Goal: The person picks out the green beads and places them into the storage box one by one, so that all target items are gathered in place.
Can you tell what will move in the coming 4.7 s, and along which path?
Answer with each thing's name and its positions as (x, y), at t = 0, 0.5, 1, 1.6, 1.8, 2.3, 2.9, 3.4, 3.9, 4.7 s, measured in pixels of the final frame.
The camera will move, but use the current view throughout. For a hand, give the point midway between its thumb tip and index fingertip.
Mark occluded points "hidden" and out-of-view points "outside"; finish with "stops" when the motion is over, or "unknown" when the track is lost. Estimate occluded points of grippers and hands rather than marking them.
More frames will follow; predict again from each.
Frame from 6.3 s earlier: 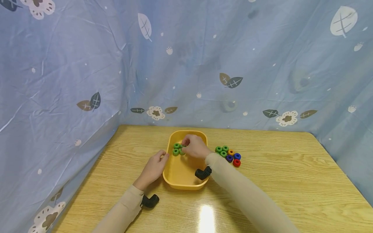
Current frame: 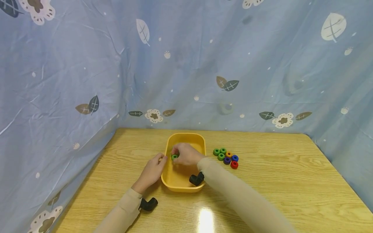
right hand: (173, 160) (173, 161) (173, 160) (182, 150) (185, 150) (195, 150) (212, 151) (218, 153) (219, 155) (217, 162)

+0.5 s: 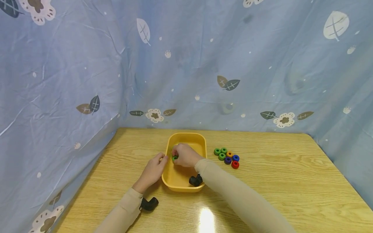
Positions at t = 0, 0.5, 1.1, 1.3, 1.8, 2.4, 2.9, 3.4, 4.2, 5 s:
right hand: (174, 161) (174, 160) (182, 150) (186, 149) (196, 150) (212, 151) (219, 153) (220, 155) (218, 162) (215, 162)

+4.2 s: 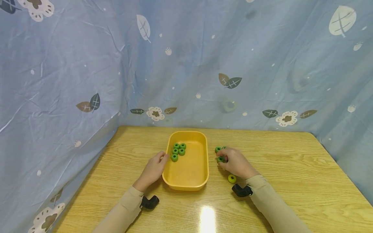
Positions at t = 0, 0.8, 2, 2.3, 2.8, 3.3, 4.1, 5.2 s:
green ring bead: (220, 160) (217, 159) (208, 158) (201, 154) (188, 149) (183, 153) (181, 157) (182, 157)
right hand: (219, 161) (216, 161) (207, 160) (199, 156) (187, 151) (182, 155) (181, 158) (196, 147)

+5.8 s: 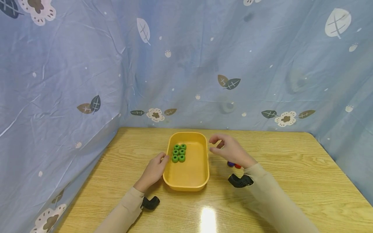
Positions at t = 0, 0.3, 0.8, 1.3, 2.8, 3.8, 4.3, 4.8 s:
green ring bead: (218, 151) (218, 151) (218, 151) (218, 151) (217, 154) (213, 154) (204, 155) (186, 155)
right hand: (211, 147) (217, 147) (225, 145) (222, 147) (214, 156) (211, 157) (202, 157) (184, 158)

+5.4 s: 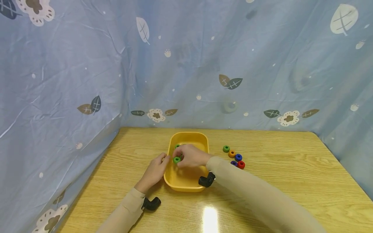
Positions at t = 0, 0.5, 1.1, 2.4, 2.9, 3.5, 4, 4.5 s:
green ring bead: (177, 160) (175, 167) stops
right hand: (177, 164) (175, 167) (175, 164) (200, 150) (212, 145) (225, 142) (226, 143) (223, 149)

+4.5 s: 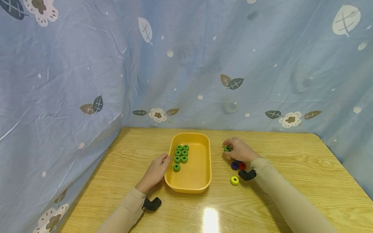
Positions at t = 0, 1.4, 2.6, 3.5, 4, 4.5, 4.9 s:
green ring bead: (227, 150) (221, 150) (199, 156) (184, 159) (184, 164) stops
right hand: (224, 150) (219, 152) (198, 159) (183, 163) (182, 167) stops

